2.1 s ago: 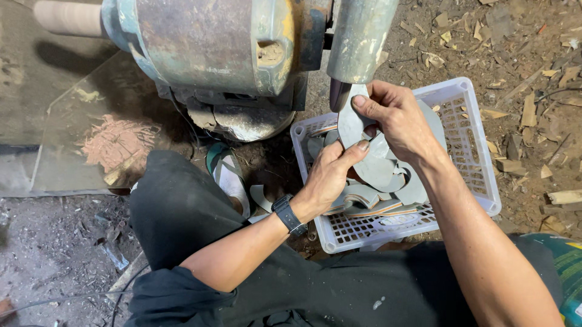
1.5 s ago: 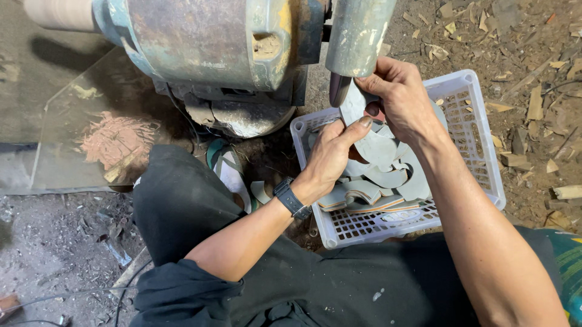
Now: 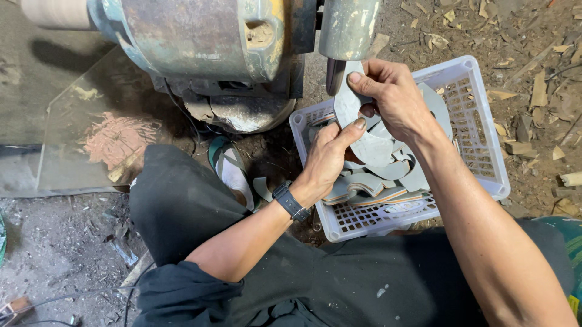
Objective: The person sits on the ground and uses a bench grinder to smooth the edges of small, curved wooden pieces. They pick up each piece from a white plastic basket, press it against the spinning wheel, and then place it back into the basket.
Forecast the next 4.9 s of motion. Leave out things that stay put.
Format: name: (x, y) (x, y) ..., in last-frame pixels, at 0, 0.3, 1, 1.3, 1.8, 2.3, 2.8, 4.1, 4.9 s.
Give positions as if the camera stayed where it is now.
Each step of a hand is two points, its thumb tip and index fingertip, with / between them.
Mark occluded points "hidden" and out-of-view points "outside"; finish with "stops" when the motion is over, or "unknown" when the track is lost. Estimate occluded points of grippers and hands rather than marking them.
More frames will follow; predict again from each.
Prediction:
curved gray laminated wooden piece: (349, 116) (348, 127) (365, 126) (364, 132) (350, 110) (353, 99) (347, 119) (361, 109) (360, 111)
left hand: (359, 123)/(369, 126) (360, 137)/(371, 138) (364, 159)/(354, 152) (376, 149)/(382, 145) (362, 120)/(375, 123) (361, 101)/(374, 100) (359, 131)/(372, 133) (349, 128)/(360, 122) (346, 132)/(358, 129)
right hand: (352, 76)/(347, 83) (350, 91)/(347, 100) (378, 107)/(359, 109) (376, 91)/(367, 102) (356, 74)/(351, 82) (356, 51)/(358, 66) (352, 84)/(347, 92) (354, 71)/(352, 73) (350, 77)/(348, 75)

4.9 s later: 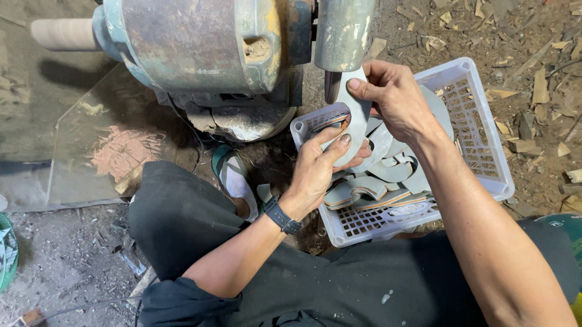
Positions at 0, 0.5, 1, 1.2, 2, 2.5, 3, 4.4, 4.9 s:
curved gray laminated wooden piece: (360, 116) (360, 104) (359, 115) (364, 125) (393, 111) (392, 106) (389, 103) (363, 115) (363, 104)
left hand: (347, 137)/(359, 134) (345, 121)/(358, 117) (346, 139)/(357, 134) (360, 153)/(368, 147) (412, 138)/(412, 137) (417, 132)/(420, 129) (417, 129)/(420, 128) (355, 147)/(363, 137) (350, 135)/(358, 128)
right hand: (349, 83)/(347, 81) (351, 67)/(349, 65) (349, 85)/(344, 84) (356, 95)/(351, 99) (365, 84)/(363, 96) (356, 88)/(357, 97) (357, 84)/(354, 91) (354, 70)/(357, 88) (353, 59)/(350, 68)

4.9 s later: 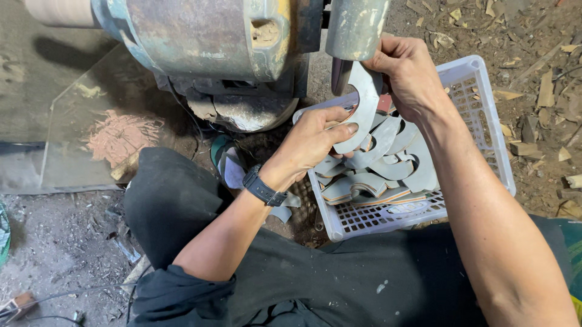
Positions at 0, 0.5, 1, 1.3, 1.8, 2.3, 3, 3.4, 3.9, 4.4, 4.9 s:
curved gray laminated wooden piece: (368, 98) (362, 96) (379, 107) (386, 108) (378, 118) (394, 124) (390, 100) (389, 101) (388, 96) (386, 99) (384, 103)
left hand: (354, 129)/(362, 123) (330, 137)/(331, 132) (345, 146)/(342, 142) (347, 148)/(349, 138) (367, 143)/(368, 148) (390, 156)/(391, 149) (398, 121)/(402, 127) (395, 121)/(403, 122) (394, 119)/(400, 122) (393, 123)/(401, 123) (375, 137)/(366, 127)
right hand: (361, 51)/(357, 60) (386, 80)/(375, 80) (400, 97)/(389, 94) (407, 98)/(394, 90) (399, 143)/(400, 88) (396, 98)/(385, 100) (364, 65)/(362, 77) (360, 66)/(359, 78) (363, 62)/(356, 69) (358, 67)/(358, 80) (390, 84)/(383, 90)

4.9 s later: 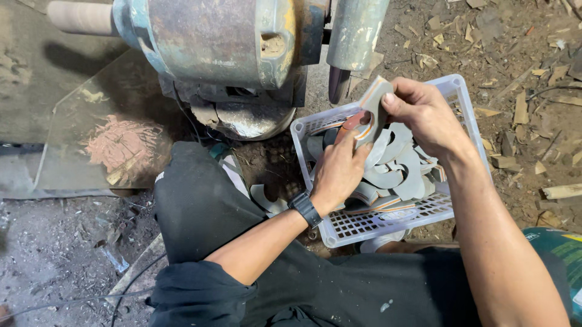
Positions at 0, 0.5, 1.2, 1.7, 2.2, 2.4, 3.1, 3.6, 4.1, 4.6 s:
curved gray laminated wooden piece: (376, 114) (367, 111) (382, 107) (381, 107) (380, 116) (380, 122) (359, 126) (353, 121) (349, 112) (350, 101)
left hand: (369, 146)/(360, 137) (379, 143)/(370, 150) (415, 113)/(423, 106) (420, 109)/(430, 101) (410, 127)/(422, 128) (406, 134)/(420, 134) (379, 146)/(388, 159) (365, 143)/(375, 151) (356, 134)/(366, 141) (356, 123)/(363, 127)
right hand: (383, 97)/(376, 102) (372, 90)/(368, 87) (363, 86)/(360, 79) (360, 89)/(356, 74) (358, 86)/(365, 93) (357, 86)/(365, 96) (361, 78)/(363, 95) (363, 73)/(360, 89) (368, 64)/(364, 81) (372, 50)/(365, 71)

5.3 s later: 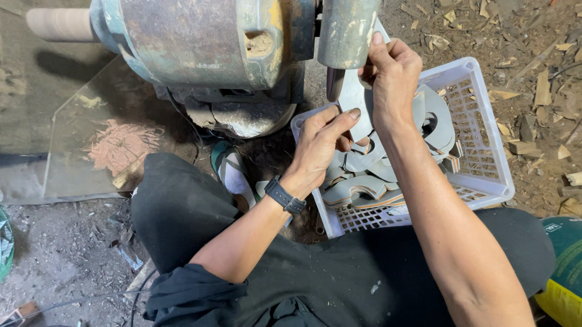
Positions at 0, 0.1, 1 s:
curved gray laminated wooden piece: (353, 91) (351, 93) (350, 113)
left hand: (357, 111)/(357, 126) (353, 118)/(360, 126) (365, 144)/(371, 149)
right hand: (378, 32)/(371, 58) (375, 38)/(370, 62) (362, 63)/(363, 85)

